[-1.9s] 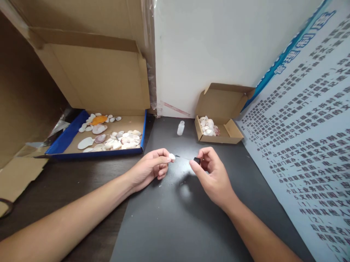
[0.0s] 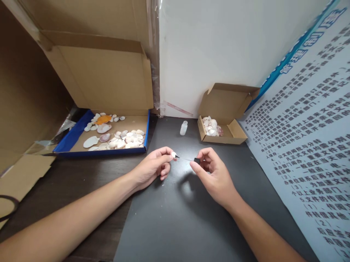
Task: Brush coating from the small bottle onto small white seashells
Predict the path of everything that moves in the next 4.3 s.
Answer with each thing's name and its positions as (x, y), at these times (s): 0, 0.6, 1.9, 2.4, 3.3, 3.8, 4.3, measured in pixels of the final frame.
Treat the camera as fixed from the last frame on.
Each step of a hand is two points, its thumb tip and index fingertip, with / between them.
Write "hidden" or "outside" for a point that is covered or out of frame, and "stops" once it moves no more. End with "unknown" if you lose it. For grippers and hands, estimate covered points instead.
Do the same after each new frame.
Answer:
small white seashell: (173, 154) (174, 156) (181, 171) (180, 170) (177, 163) (176, 159) (176, 160)
black bottle cap with brush: (194, 161) (196, 159) (174, 162) (180, 166) (187, 172) (194, 158) (196, 158)
left hand: (177, 157)/(173, 157) (178, 158)/(175, 160) (182, 175)/(179, 174) (181, 174)/(179, 173) (178, 166)/(176, 166) (178, 160)/(174, 162) (178, 161)/(174, 163)
right hand: (191, 162)/(198, 161) (192, 161)/(200, 161) (194, 179)/(193, 178) unknown

